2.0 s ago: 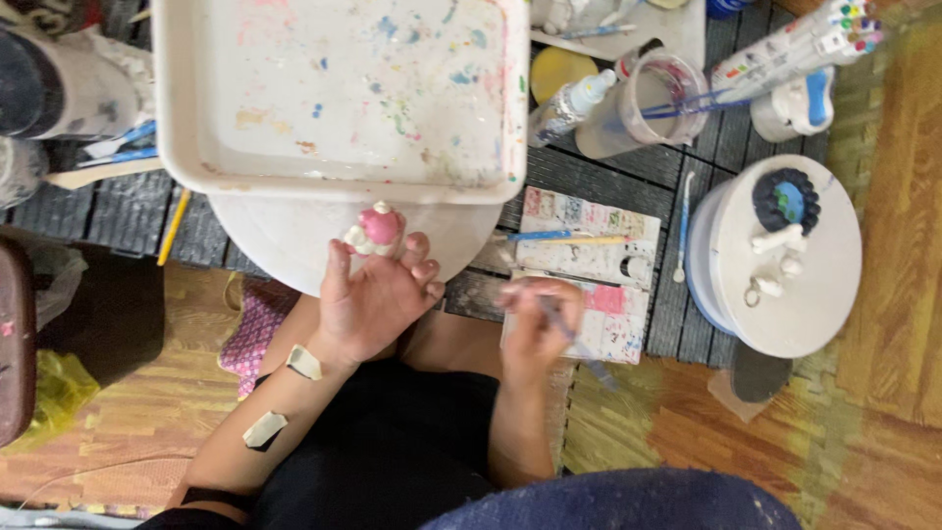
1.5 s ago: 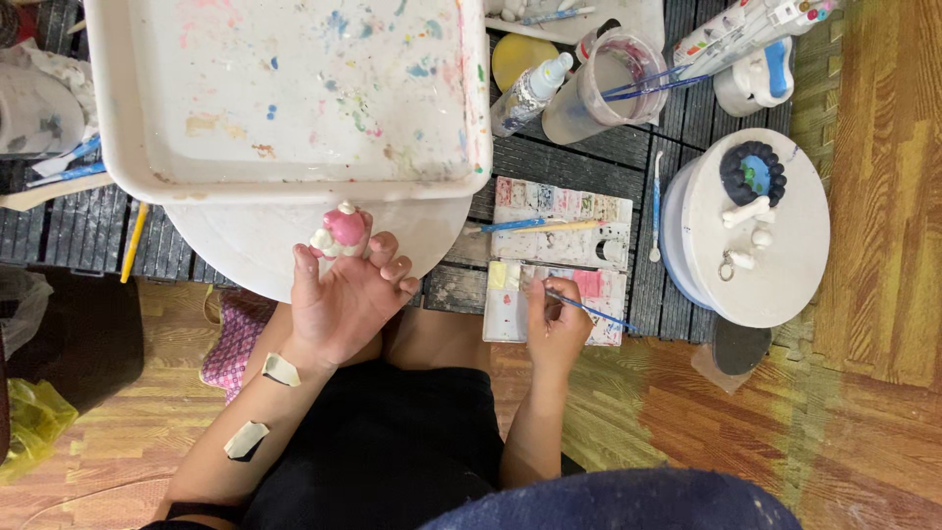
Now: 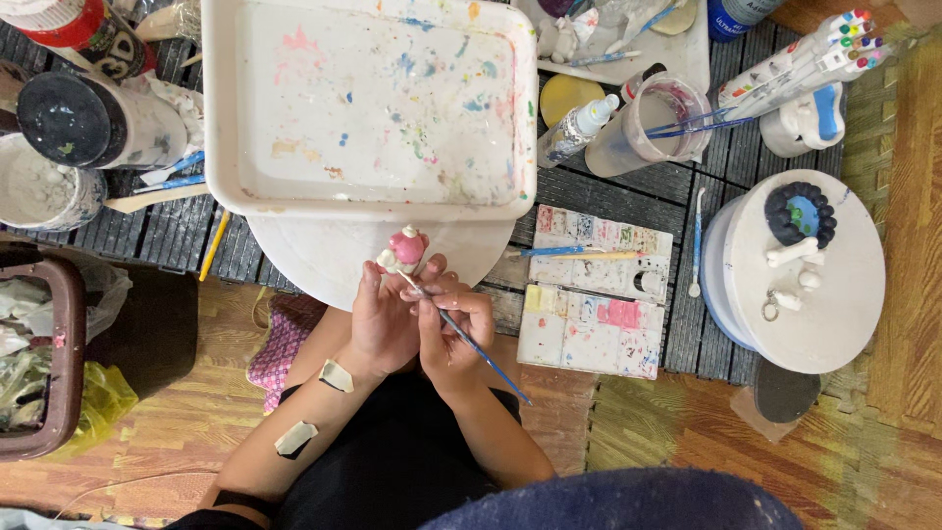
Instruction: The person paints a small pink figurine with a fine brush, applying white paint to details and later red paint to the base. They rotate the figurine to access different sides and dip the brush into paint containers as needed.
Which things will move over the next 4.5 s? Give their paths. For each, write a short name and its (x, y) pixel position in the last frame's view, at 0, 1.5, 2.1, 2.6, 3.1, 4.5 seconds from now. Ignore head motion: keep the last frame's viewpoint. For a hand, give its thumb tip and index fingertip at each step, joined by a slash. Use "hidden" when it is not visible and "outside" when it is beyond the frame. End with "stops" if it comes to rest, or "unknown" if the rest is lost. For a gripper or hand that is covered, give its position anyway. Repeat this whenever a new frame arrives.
fine blue paintbrush: (462, 334) (457, 339) (458, 338) (460, 337) (464, 340) (481, 327)
left hand: (359, 260)/(426, 242) (356, 259)/(424, 243) (356, 259)/(424, 242) (358, 258)/(426, 243) (356, 259)/(426, 245) (340, 256)/(413, 260)

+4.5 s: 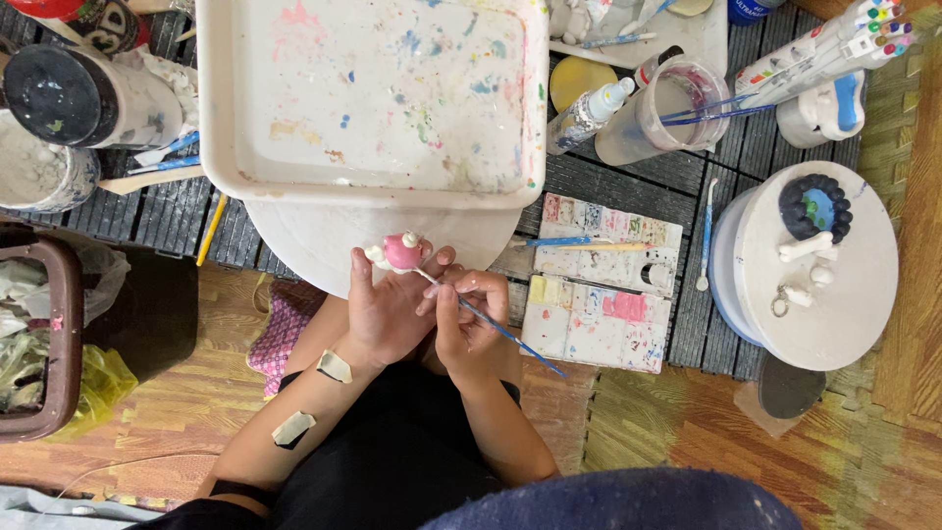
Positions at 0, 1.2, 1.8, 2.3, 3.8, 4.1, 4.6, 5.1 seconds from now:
pink and white figurine keychain: (399, 252) (403, 254) (409, 242) (416, 240) stops
fine blue paintbrush: (489, 321) (496, 320) (469, 325) (475, 323) (482, 319) (480, 315) (494, 319) (479, 315)
left hand: (345, 246)/(420, 251) (349, 246)/(425, 251) (359, 248)/(430, 231) (366, 252)/(434, 230) (377, 250)/(461, 241) (377, 252)/(438, 226) (370, 252)/(463, 246) (373, 256)/(460, 241)
right hand: (441, 287)/(461, 284) (445, 285)/(464, 282) (427, 298)/(444, 294) (430, 290)/(447, 285) (439, 291)/(457, 284) (435, 288)/(453, 283) (452, 290)/(468, 284) (436, 287)/(454, 282)

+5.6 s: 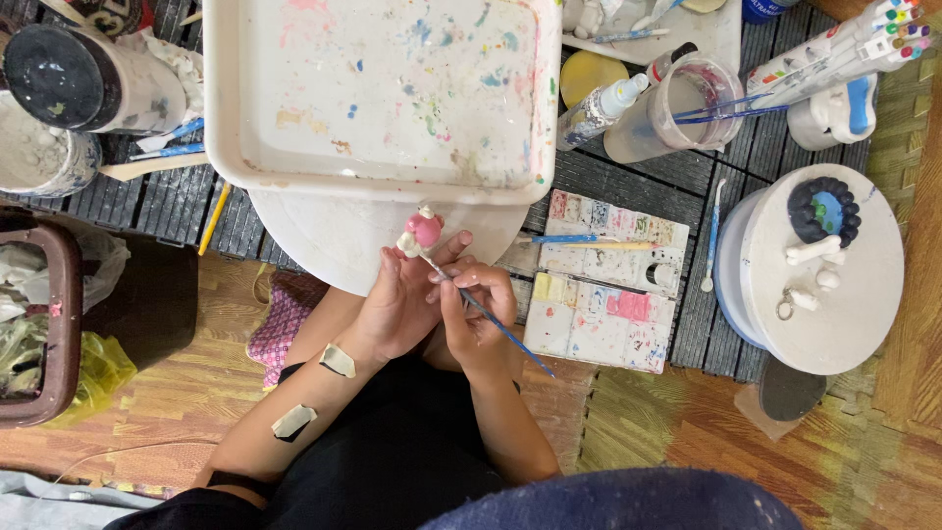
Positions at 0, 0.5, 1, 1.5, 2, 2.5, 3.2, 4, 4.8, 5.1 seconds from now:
pink and white figurine keychain: (421, 231) (421, 229) (421, 229) (424, 232) (441, 251) (449, 286) (428, 258) stops
fine blue paintbrush: (486, 312) (485, 316) (484, 315) (491, 319) (516, 313) (556, 322) (543, 327) (524, 349) stops
large paint-stained white tray: (383, 77) (383, 77) (383, 77) (383, 77) (383, 77) (382, 87) (394, 98) stops
large white turntable: (387, 230) (387, 230) (387, 230) (387, 230) (387, 230) (374, 237) (364, 238) stops
left hand: (377, 248)/(465, 240) (379, 244)/(456, 232) (376, 246)/(451, 230) (394, 256)/(463, 236) (435, 285)/(461, 236) (459, 331)/(445, 263) (447, 289)/(409, 241) (446, 287)/(417, 242) stops
right hand: (442, 283)/(460, 280) (446, 291)/(463, 286) (440, 286)/(457, 279) (452, 296)/(470, 291) (492, 293)/(502, 290) (540, 296)/(548, 292) (517, 301)/(527, 293) (488, 308)/(486, 298) (478, 302)/(489, 291) (477, 302)/(488, 292)

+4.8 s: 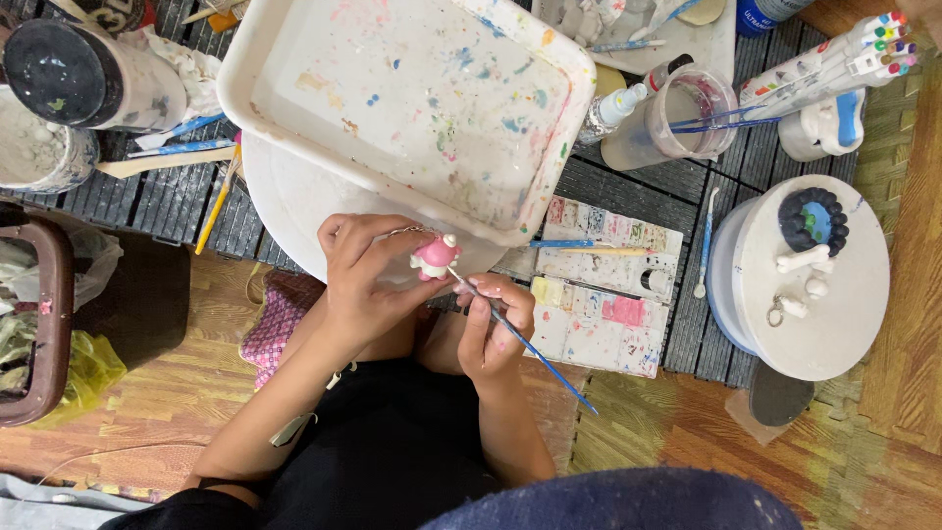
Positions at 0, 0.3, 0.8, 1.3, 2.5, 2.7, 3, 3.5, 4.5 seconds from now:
pink and white figurine keychain: (436, 256) (436, 256) (438, 255) (436, 255) (439, 256) (439, 255) (440, 259) (444, 271) (459, 283)
fine blue paintbrush: (521, 340) (521, 339) (523, 340) (564, 327) (521, 317) (535, 307) (574, 296) (486, 233) (493, 224)
left hand: (449, 283)/(425, 238) (449, 281)/(426, 239) (447, 280)/(430, 238) (451, 282)/(423, 238) (447, 280)/(431, 237) (450, 282)/(431, 236) (450, 287)/(433, 242) (445, 287)/(439, 251) (452, 305)/(455, 265)
right hand: (479, 297)/(490, 286) (478, 296)/(489, 287) (478, 300)/(487, 288) (545, 296)/(539, 288) (489, 297)/(482, 292) (504, 281)/(494, 280) (551, 270)/(539, 260) (432, 234)/(446, 209) (445, 251)/(442, 218)

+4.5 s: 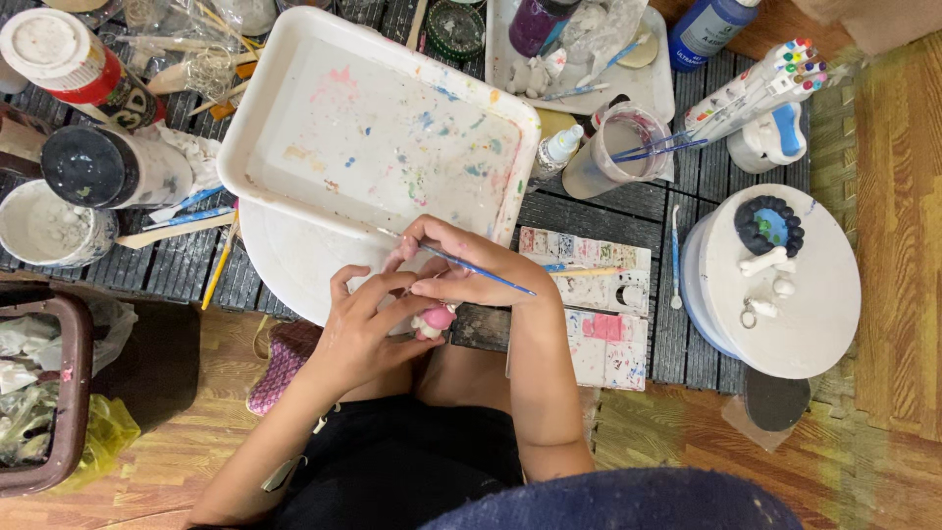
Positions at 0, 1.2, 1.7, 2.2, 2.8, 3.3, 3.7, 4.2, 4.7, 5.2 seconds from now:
pink and white figurine keychain: (434, 318) (424, 261) (430, 276) (543, 190) (548, 149) (534, 147) (541, 154) (480, 127) (416, 154) (423, 161)
fine blue paintbrush: (458, 262) (506, 251) (528, 256) (617, 192) (593, 172) (591, 186) (590, 197) (574, 165) (494, 139) (504, 163)
small clear spray bottle: (555, 152) (555, 152) (555, 152) (555, 152) (555, 152) (555, 152) (563, 158) (517, 128) (450, 104) (449, 118)
left hand: (433, 340)/(430, 302) (429, 280)/(416, 246) (428, 291)/(416, 255) (513, 219)/(524, 169) (507, 177)/(530, 129) (503, 180)/(518, 133) (504, 186)/(524, 143) (447, 168)/(459, 107) (421, 192)/(411, 134) (432, 195)/(418, 142)
right hand: (417, 289)/(412, 261) (455, 233)/(473, 226) (476, 221)/(495, 213) (586, 138)/(613, 132) (581, 128)/(598, 121) (574, 138)/(591, 132) (570, 141)/(594, 137) (530, 92)/(566, 89) (453, 94)/(475, 83) (457, 116)/(481, 106)

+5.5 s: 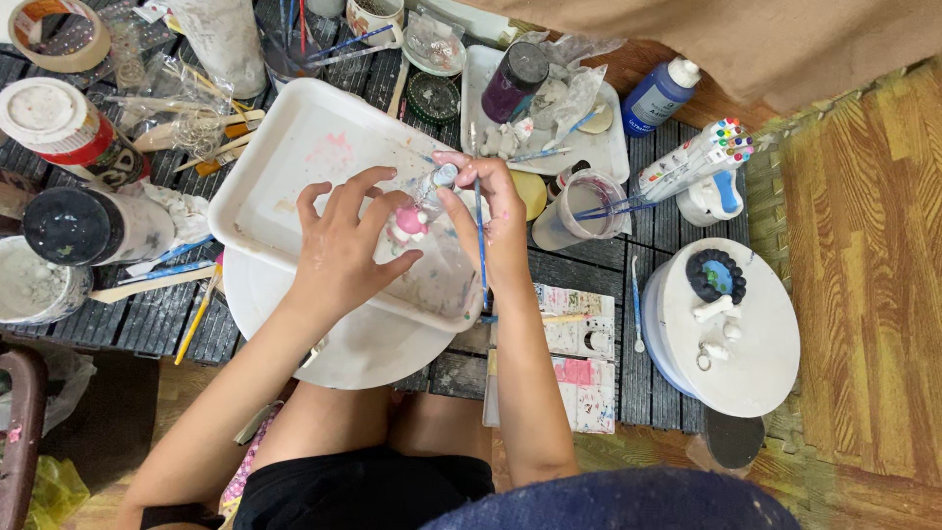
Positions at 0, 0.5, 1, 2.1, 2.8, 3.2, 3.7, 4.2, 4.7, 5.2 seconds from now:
pink and white figurine keychain: (409, 221) (399, 246) stops
fine blue paintbrush: (480, 224) (531, 305) (552, 386) (527, 396) hidden hidden (233, 83) (233, 83) (233, 83) hidden
small clear spray bottle: (434, 188) (432, 221) stops
red and black bottle with white cap: (74, 135) (74, 135) (74, 135) (74, 135) (74, 135) (74, 135) (74, 135) outside (208, 415) (464, 448)
left hand: (413, 261)/(404, 204) (388, 286)/(347, 223) (383, 383)/(372, 382) (397, 392)/(404, 365) (252, 321)/(255, 321) (215, 50)/(209, 57) (198, 87)/(153, 84) (73, 136)/outside (315, 408)/(301, 339) (462, 477)/(490, 409)
right hand: (440, 192)/(462, 182) (517, 265)/(524, 260) (572, 363)/(545, 364) (494, 358)/(495, 360) (338, 391)/(345, 378) (335, 390)/(339, 375) (340, 383)/(340, 371) (333, 365)/(340, 361) (342, 437)/(362, 356) (477, 463)/(508, 406)

